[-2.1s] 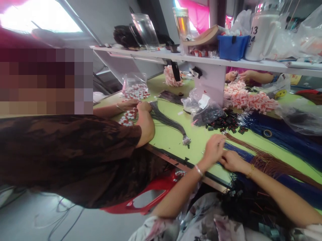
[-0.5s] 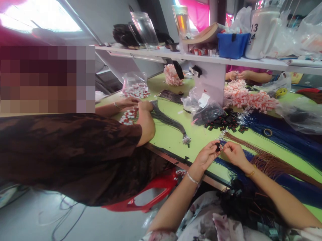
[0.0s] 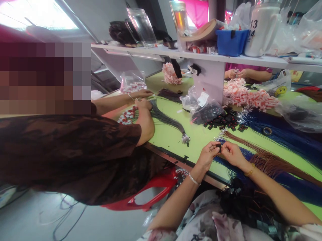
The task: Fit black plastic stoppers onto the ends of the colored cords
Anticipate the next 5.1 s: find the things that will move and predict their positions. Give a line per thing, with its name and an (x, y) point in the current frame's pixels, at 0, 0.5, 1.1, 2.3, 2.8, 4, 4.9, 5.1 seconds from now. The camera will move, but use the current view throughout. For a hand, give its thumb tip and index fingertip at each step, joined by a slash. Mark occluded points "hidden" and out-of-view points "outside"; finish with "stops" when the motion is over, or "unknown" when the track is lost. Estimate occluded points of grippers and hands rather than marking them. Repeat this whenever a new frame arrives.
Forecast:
thin blue cord: (223, 149) (224, 152) (229, 154) hidden hidden (229, 155) hidden hidden
thin blue cord: hidden (226, 142) (223, 140) (223, 148) (223, 149) (230, 153) hidden hidden
thin brown cord: hidden hidden hidden hidden hidden (235, 141) (224, 148) (224, 148)
right hand: (222, 149)/(224, 153) (226, 142)/(226, 145) (223, 139)/(224, 141) (223, 148)/(224, 150) (222, 150)/(224, 152) (237, 143)/(238, 146) (224, 149)/(226, 151) (224, 149)/(226, 150)

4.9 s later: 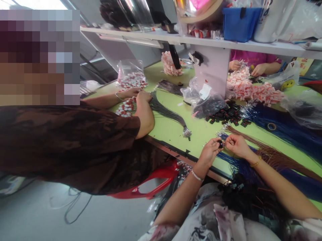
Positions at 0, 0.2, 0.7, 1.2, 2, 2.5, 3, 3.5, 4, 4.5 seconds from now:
black plastic stopper: hidden hidden hidden hidden hidden hidden hidden hidden (205, 131) (218, 140)
thin brown cord: (226, 143) (226, 143) (226, 143) (226, 144) (226, 144) (234, 148) hidden hidden hidden hidden
left hand: (221, 143)/(221, 140) (221, 143)/(221, 140) (221, 143)/(221, 141) (223, 144)/(222, 142) (222, 144)/(221, 141) (228, 148)/(227, 144) (237, 152)/(245, 147) (210, 129)/(215, 128) (208, 133)/(209, 131) (217, 140)/(218, 137)
right hand: (227, 144)/(228, 146) (227, 144)/(228, 145) (227, 145)/(228, 146) (227, 146)/(227, 147) (226, 145)/(226, 148) (231, 136)/(232, 139) (220, 153)/(223, 155) (222, 153)/(223, 155) (222, 142)/(223, 144) (223, 142)/(224, 145)

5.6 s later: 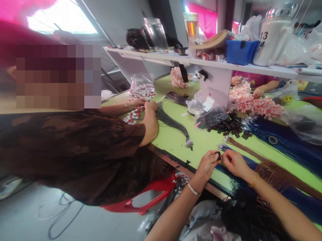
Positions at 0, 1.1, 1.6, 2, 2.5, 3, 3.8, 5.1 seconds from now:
thin blue cord: (223, 157) (230, 160) hidden hidden hidden hidden hidden (231, 163)
thin blue cord: hidden (226, 146) (226, 154) (226, 154) (225, 154) (225, 156) (225, 157) (234, 158)
right hand: (224, 157)/(225, 161) (228, 146)/(229, 149) (227, 155)/(227, 158) (226, 155)/(227, 159) (226, 155)/(228, 159) (225, 155)/(227, 160) (225, 157)/(226, 161) (233, 138)/(233, 141)

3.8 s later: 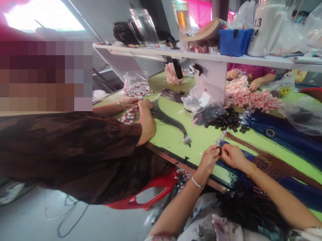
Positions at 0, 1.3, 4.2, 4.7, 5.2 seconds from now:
thin blue cord: (223, 152) (232, 153) hidden hidden hidden
left hand: (221, 150)/(219, 149) (222, 147)/(220, 146) (230, 154)/(233, 147) (215, 120)/(212, 112) (214, 124)/(216, 121)
right hand: (224, 152)/(225, 156) (231, 133)/(231, 136) unknown

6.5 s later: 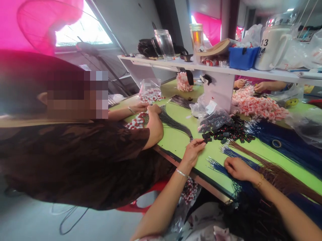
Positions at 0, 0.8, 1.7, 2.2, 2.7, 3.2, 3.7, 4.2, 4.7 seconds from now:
black plastic stopper: (205, 141) (219, 156) (223, 159) (223, 161) (226, 159) (227, 157) (227, 159) stops
thin blue cord: hidden (227, 158) (227, 161) (227, 163) (236, 165) (236, 166) hidden hidden hidden
thin blue cord: hidden hidden hidden hidden (236, 152) (230, 150) (232, 158) (230, 160) (230, 161)
left hand: (206, 144)/(204, 140) (219, 154)/(219, 151) (224, 158)/(223, 155) (225, 157)/(222, 157) (228, 156)/(226, 154) (227, 156)/(226, 155) (227, 156)/(226, 155) (226, 157)/(226, 155) (228, 158)/(225, 157)
right hand: (228, 167)/(228, 170) (227, 159)/(229, 163) (227, 162)/(230, 167) (226, 162)/(228, 168) (239, 152)/(238, 154) (231, 148)/(231, 151) (232, 158)/(233, 161) (231, 160)/(233, 164) (230, 160)/(232, 164)

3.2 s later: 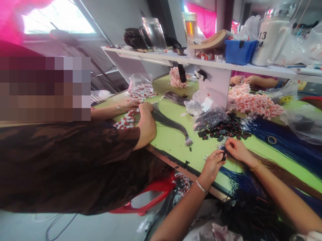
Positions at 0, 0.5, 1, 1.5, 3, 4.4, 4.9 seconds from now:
thin blue cord: (226, 147) (229, 155) (227, 157) (227, 159) (234, 160) hidden hidden
thin brown cord: hidden hidden hidden hidden (240, 143) (229, 154) (228, 155)
right hand: (228, 146)/(228, 148) (229, 156)/(229, 158) (228, 158)/(230, 162) (227, 158)/(229, 162) (241, 143)/(241, 146) (230, 156)/(230, 159) (229, 156)/(229, 159)

